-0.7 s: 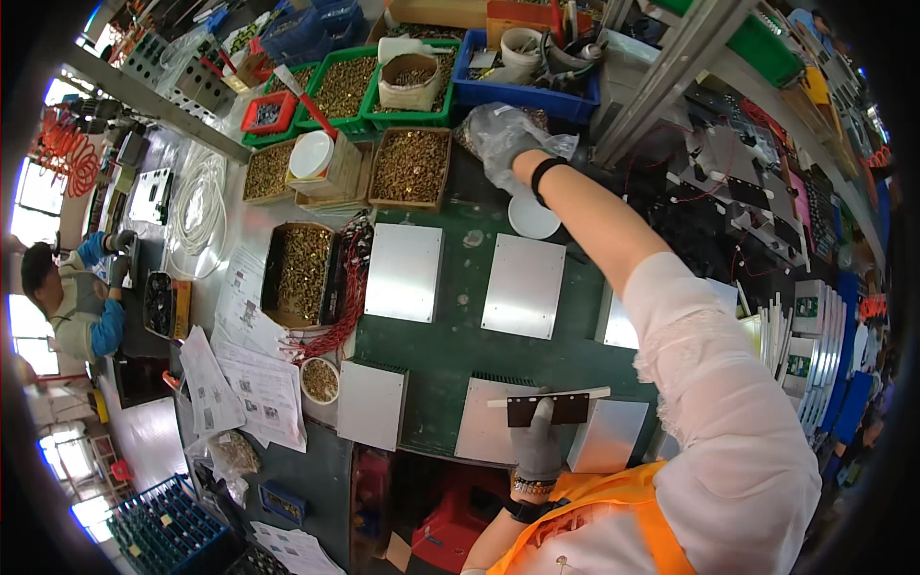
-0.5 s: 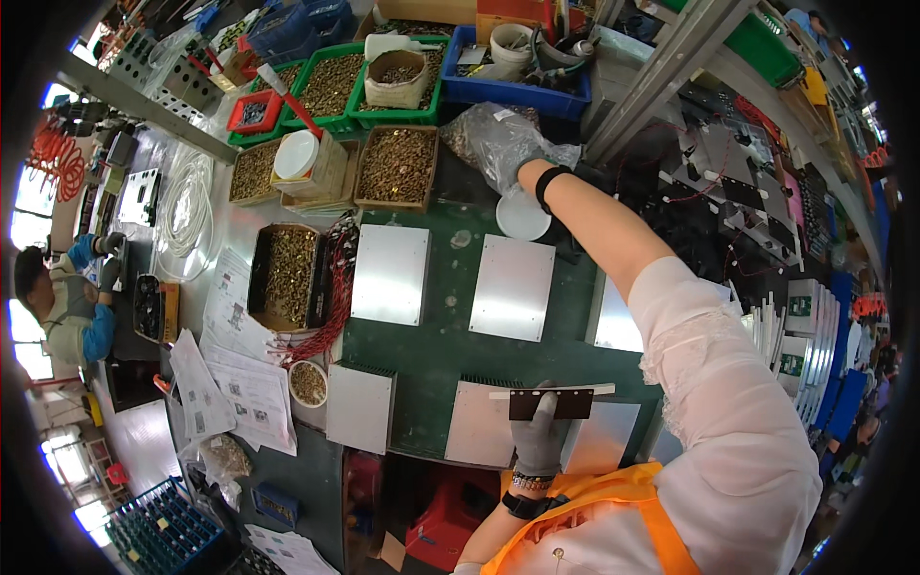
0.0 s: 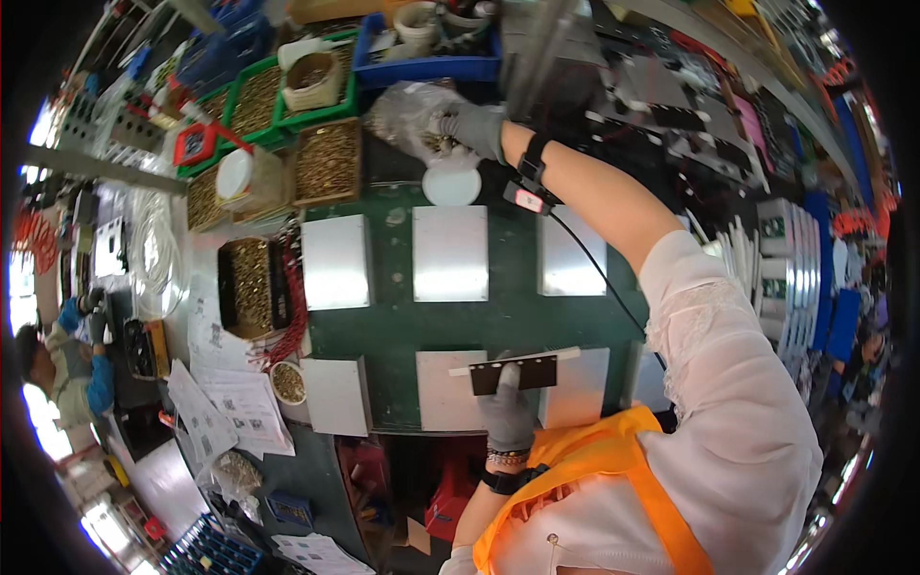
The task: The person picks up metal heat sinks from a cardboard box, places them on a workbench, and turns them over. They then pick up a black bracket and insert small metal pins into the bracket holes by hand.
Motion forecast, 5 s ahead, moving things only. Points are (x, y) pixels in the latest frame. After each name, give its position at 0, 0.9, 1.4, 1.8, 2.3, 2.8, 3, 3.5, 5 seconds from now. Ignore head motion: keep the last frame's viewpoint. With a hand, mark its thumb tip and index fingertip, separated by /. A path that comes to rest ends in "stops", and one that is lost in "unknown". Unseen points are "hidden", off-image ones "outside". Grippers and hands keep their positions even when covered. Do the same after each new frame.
black bracket with holes: (513, 375) (630, 377) (639, 377) (653, 363) (666, 353) (662, 352) (659, 349) (639, 339) (636, 333)
white plastic strip: (515, 361) (634, 367) (643, 368) (657, 353) (668, 342) (664, 341) (661, 338) (643, 327) (641, 321)
clear plastic bag of brass pins: (417, 118) (460, 122) stops
handful of brass pins: (436, 135) (704, 277) (691, 280) stops
small brass pin: hidden hidden hidden hidden (709, 315) (713, 344) (715, 354) (686, 357) hidden
left hand: (517, 375)/(507, 357) (631, 371)/(630, 364) (642, 370)/(634, 355) (655, 355)/(652, 345) (668, 342)/(665, 333) (663, 341)/(661, 333) (661, 339)/(660, 330) (644, 327)/(639, 315) (643, 324)/(637, 312)
right hand: (433, 127)/(431, 134) (686, 276)/(684, 266) (681, 286)/(679, 272) (695, 289)/(692, 280) (715, 318)/(710, 311) (719, 341)/(713, 340) (716, 351)/(714, 351) (697, 354)/(685, 353) (675, 338)/(674, 330)

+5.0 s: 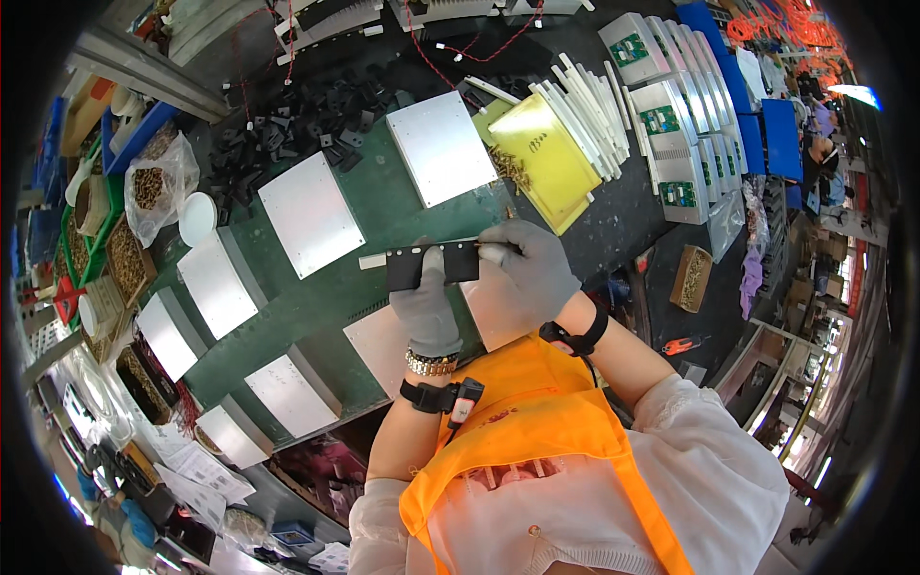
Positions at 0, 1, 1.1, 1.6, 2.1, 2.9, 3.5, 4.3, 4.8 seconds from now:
black bracket with holes: (433, 266) (461, 257) (464, 256) (462, 256) (469, 264) (470, 263) (468, 246) stops
white plastic strip: (430, 250) (460, 244) (463, 244) (464, 244) (462, 249) (467, 249) (463, 230) (465, 211) (471, 227)
left hand: (433, 252)/(425, 239) (465, 245)/(459, 231) (469, 245)/(462, 231) (468, 245)/(461, 230) (477, 256)/(465, 234) (475, 255)/(464, 237) (476, 239)/(460, 223) (478, 230)/(464, 214) (477, 239)/(470, 225)
right hand: (489, 250)/(487, 239) (506, 247)/(510, 241) (507, 244)/(513, 240) (506, 252)/(510, 245) (520, 258)/(523, 249) (525, 256)/(532, 246) (520, 252)/(528, 241) (530, 239)/(541, 227) (531, 247)/(531, 232)

